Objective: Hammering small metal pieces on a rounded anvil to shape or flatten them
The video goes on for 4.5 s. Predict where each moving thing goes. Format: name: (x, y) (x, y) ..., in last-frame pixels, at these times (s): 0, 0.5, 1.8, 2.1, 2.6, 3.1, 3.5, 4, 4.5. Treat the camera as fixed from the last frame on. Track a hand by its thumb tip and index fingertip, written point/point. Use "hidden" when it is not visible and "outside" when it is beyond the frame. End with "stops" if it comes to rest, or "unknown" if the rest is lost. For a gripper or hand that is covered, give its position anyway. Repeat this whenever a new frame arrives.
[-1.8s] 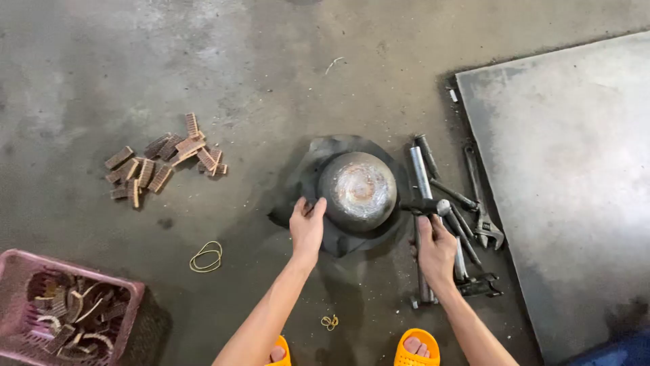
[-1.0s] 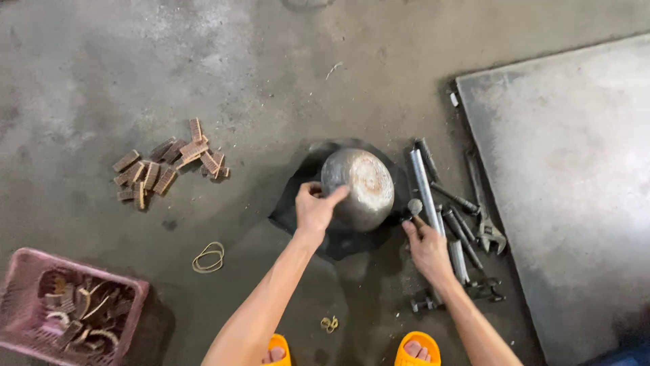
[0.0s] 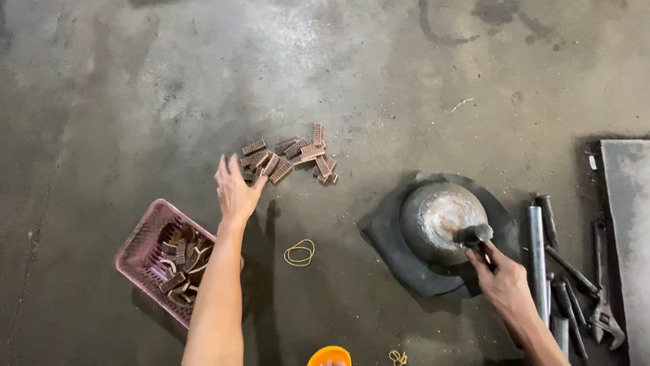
ball-peen hammer: (473, 236) (474, 238) (485, 236) (480, 216) (480, 223) (464, 219) (495, 220) (470, 224) (459, 219)
ribbed copper piece: hidden hidden (437, 217) (442, 220) (443, 219) (439, 222) (446, 228) (440, 220) (435, 221)
ribbed copper piece: hidden (291, 182) (311, 191) stops
ribbed copper piece: hidden (349, 170) (363, 173) stops
ribbed copper piece: (318, 134) (333, 125) (351, 132) stops
pile of ribbed copper pieces: (289, 160) (332, 153) (349, 158) stops
left hand: (265, 179)/(234, 156) (345, 182)/(330, 155) (428, 224)/(429, 215) (437, 227)/(435, 216) (437, 225)/(434, 215) (431, 228)/(429, 219) (431, 229)/(440, 224) (435, 225)/(433, 219) (429, 226)/(425, 219)
right hand: (473, 258)/(479, 245) (472, 262)/(480, 249) (478, 252)/(479, 260) (477, 231)/(477, 235) (472, 232)/(478, 239) (463, 235)/(471, 228) (491, 233)/(484, 245) (467, 235)/(467, 231) (461, 237)/(463, 227)

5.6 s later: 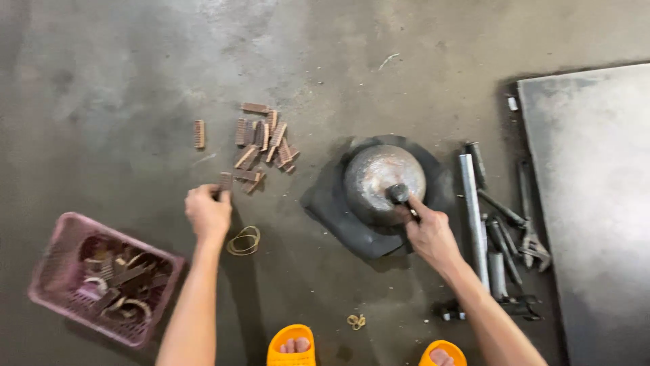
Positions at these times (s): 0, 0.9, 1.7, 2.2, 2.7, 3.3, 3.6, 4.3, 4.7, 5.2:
ball-peen hammer: (399, 195) (407, 182) (414, 180) (427, 181) (414, 184) (411, 189) (405, 196) (411, 199) (420, 192) (406, 186)
ribbed copper piece: (224, 184) (380, 184) (383, 185) (390, 195) (386, 186) (318, 204) hidden hidden hidden hidden
ribbed copper piece: (246, 175) (246, 175) (246, 175) (246, 175) (246, 175) (246, 175) (246, 175) (249, 183) (385, 183) (381, 181)
left hand: (227, 194)/(217, 192) (378, 191)/(373, 185) (374, 191)/(369, 188) (371, 200)/(384, 194) (380, 193)/(375, 186) (312, 218)/(309, 209) (144, 269)/(140, 259) (252, 191)/(246, 184) (377, 193)/(375, 183) (379, 188)/(375, 182)
right hand: (399, 211)/(401, 209) (399, 193)/(401, 203) (407, 194)/(415, 209) (426, 197)/(423, 206) (410, 197)/(414, 207) (408, 203)/(414, 206) (406, 211)/(409, 193) (410, 215)/(414, 204) (418, 208)/(414, 209) (410, 196)/(409, 183)

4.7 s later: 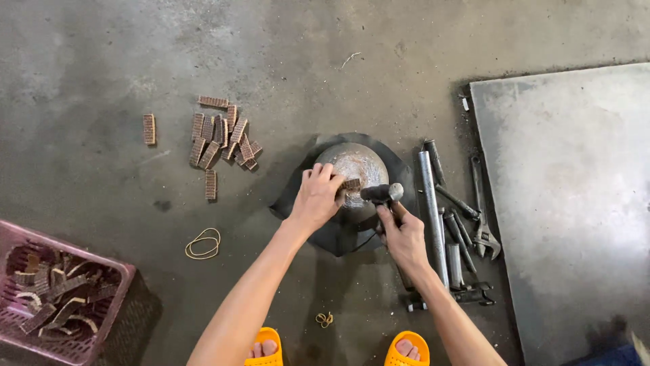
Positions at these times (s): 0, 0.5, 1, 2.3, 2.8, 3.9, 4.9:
ball-peen hammer: (383, 193) (369, 188) (361, 182) (363, 186) (370, 193) (385, 190) (362, 183)
ribbed copper piece: (349, 185) (346, 183) (343, 185) (348, 186) (220, 217) hidden hidden
ribbed copper piece: (211, 184) (211, 184) (211, 184) (211, 184) (211, 184) (354, 185) (346, 188)
left hand: (343, 195)/(340, 185) (344, 190)/(340, 185) (337, 193)/(334, 186) (346, 192)/(340, 185) (214, 236)/(209, 227) (345, 196)/(345, 184) (336, 194)/(332, 192)
right hand: (382, 209)/(378, 209) (374, 198)/(372, 184) (366, 203)/(365, 184) (363, 201)/(368, 188) (368, 204)/(372, 215) (384, 203)/(387, 199) (366, 202)/(365, 181)

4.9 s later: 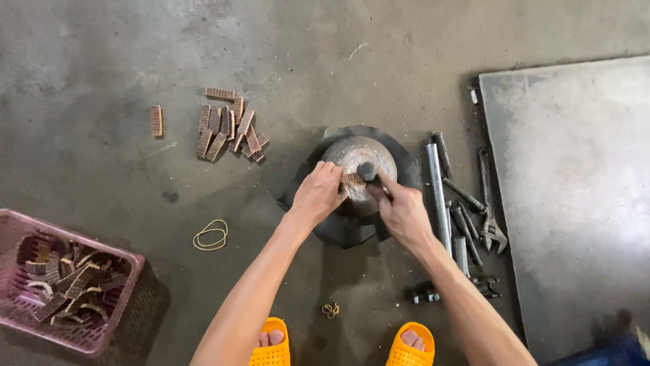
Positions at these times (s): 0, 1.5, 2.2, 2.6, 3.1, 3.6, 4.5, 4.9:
ball-peen hammer: (368, 174) (370, 170) (363, 180) (370, 183) (396, 167) (370, 175) (365, 172) (384, 175)
ribbed copper piece: (204, 143) (204, 143) (204, 143) (197, 142) (354, 173) (347, 172) (348, 180) (358, 182)
left hand: (340, 184)/(336, 182) (342, 183)/(339, 173) (157, 223)/(128, 205) (194, 154)/(188, 149) (348, 183)/(344, 173) (344, 180)/(342, 171) (344, 187)/(334, 181) (338, 187)/(343, 176)
right hand: (372, 193)/(371, 172) (372, 186)/(372, 182) (363, 193)/(366, 195) (371, 197)/(375, 204) (393, 185)/(388, 196) (372, 186)/(372, 167) (368, 187)/(368, 167) (384, 188)/(382, 187)

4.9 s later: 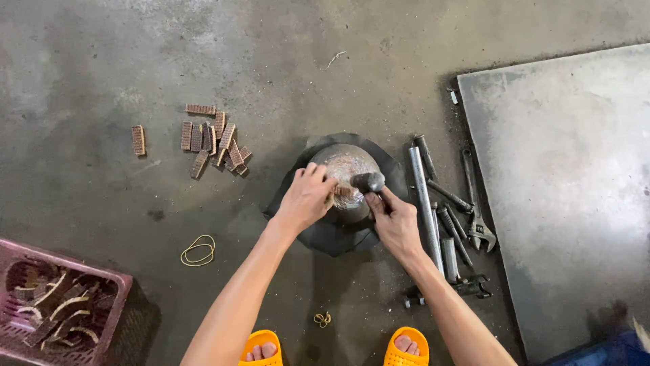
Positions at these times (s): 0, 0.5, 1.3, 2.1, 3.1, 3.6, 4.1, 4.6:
ball-peen hammer: (369, 183) (355, 185) (344, 186) (371, 174) (362, 175) (367, 178) (362, 180) (355, 177)
ribbed copper piece: (199, 164) (199, 164) (199, 164) (334, 173) (339, 180) (338, 185) (336, 185) (324, 183)
left hand: (327, 197)/(331, 186) (333, 188)/(327, 186) (92, 289)/(43, 287) (326, 179)/(330, 176) (331, 191)/(328, 183) (342, 199)/(333, 184) (331, 193)/(330, 180) (321, 191)/(318, 182)
right hand: (369, 196)/(367, 195) (356, 196)/(355, 205) (348, 203)/(352, 189) (370, 189)/(372, 181) (360, 191)/(364, 198) (368, 193)/(369, 178) (364, 198)/(367, 185) (355, 192)/(355, 191)

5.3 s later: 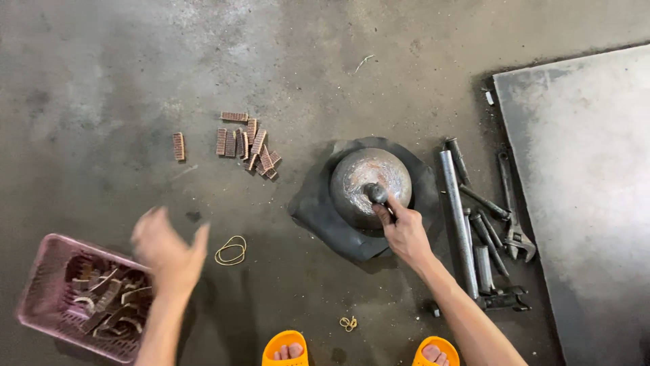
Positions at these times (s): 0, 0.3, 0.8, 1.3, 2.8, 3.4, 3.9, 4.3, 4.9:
ball-peen hammer: (377, 194) (377, 192) (411, 182) (387, 189) (393, 169) (395, 182) (388, 171) (385, 179) (395, 188)
ribbed copper piece: (265, 158) (267, 153) (367, 184) (358, 183) (369, 185) (369, 184) (366, 180) (366, 183) (359, 183)
left hand: (203, 228)/(164, 206) (271, 161)/(258, 161) (355, 185)/(357, 182) (357, 193)/(353, 184) (375, 208)/(359, 197) (362, 200)/(361, 186) (362, 190)/(355, 186) (357, 194)/(353, 190) (354, 193)/(349, 193)
right hand: (375, 209)/(377, 201) (375, 205)/(379, 208) (408, 199)/(411, 190) (386, 203)/(391, 179) (391, 185)/(394, 198) (397, 199)/(397, 185) (391, 184)/(390, 167) (388, 194)/(384, 198) (394, 204)/(394, 205)

